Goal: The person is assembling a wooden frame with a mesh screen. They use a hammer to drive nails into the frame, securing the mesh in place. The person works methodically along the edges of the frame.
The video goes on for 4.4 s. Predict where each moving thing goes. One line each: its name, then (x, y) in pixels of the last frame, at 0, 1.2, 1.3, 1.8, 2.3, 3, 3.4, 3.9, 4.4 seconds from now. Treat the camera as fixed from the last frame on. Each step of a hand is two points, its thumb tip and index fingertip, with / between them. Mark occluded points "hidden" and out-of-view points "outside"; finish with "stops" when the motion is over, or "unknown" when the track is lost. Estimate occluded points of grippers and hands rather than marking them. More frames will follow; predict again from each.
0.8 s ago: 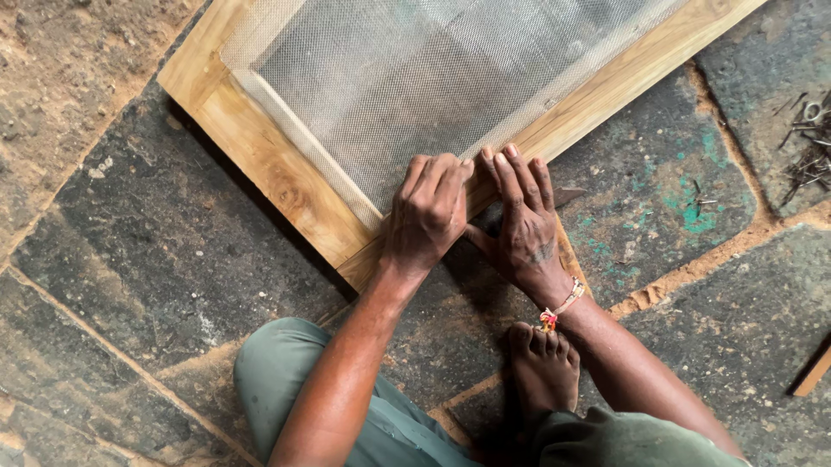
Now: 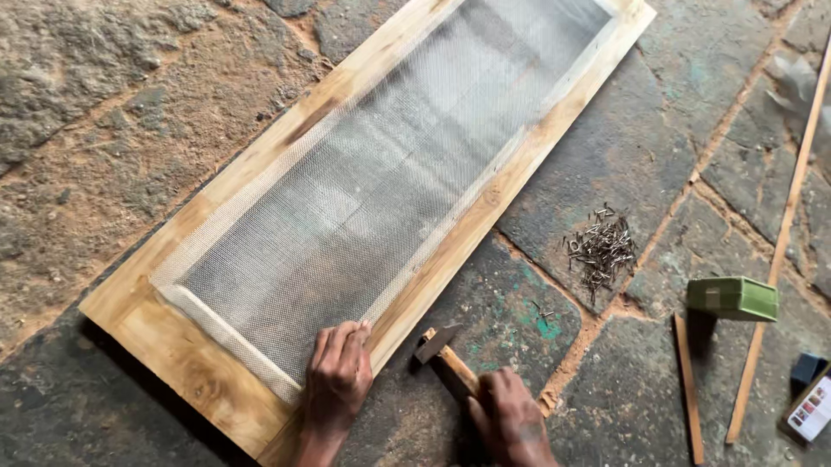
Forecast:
wooden-handled hammer: (457, 368) (424, 354) (414, 357) (434, 350) (437, 335) (420, 345) (420, 350) (429, 366) (470, 373)
left hand: (362, 339)/(366, 324) (356, 348)/(338, 333) (351, 351)/(335, 334) (348, 356)/(334, 334) (348, 356)/(335, 335) (336, 354)/(327, 336) (335, 355)/(322, 337) (337, 358)/(323, 340) (331, 358)/(314, 341)
right hand: (474, 400)/(488, 378) (446, 387)/(449, 366) (443, 395)/(438, 375) (454, 380)/(452, 363) (461, 369)/(461, 347) (451, 392)/(446, 358) (448, 381)/(444, 364) (449, 379)/(443, 368) (488, 419)/(487, 387)

